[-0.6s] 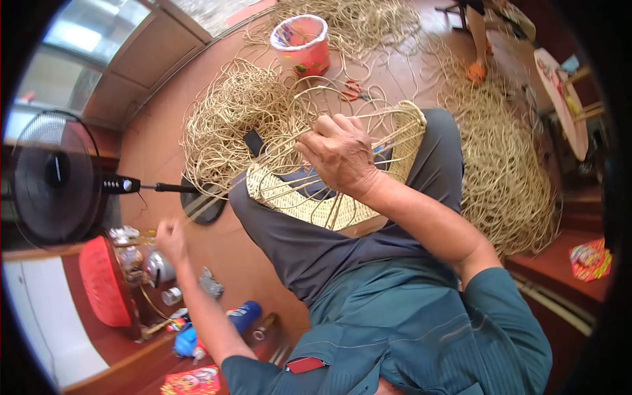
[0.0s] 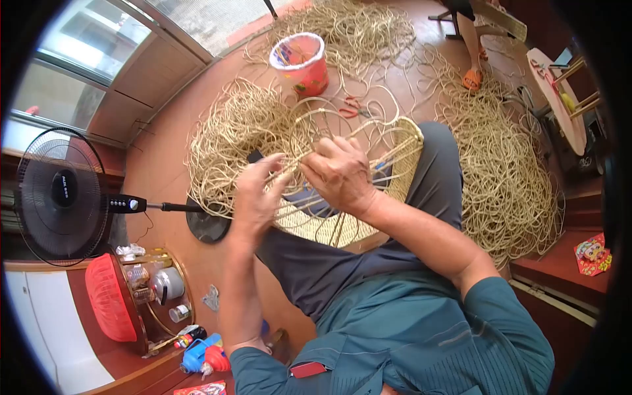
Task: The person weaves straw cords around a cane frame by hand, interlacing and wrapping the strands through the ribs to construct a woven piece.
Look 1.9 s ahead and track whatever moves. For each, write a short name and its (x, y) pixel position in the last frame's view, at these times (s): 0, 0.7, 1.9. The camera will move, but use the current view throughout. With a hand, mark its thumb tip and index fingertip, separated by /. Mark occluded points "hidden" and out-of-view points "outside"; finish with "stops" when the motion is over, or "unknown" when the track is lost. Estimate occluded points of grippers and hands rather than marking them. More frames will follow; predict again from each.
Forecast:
straw weaving cord: (286, 170) (211, 240) (232, 282)
left hand: (281, 177)/(274, 161) (150, 275)/(148, 277) (211, 262)/(219, 259)
right hand: (305, 168)/(313, 168) (303, 170)/(310, 168) (297, 160)/(272, 137)

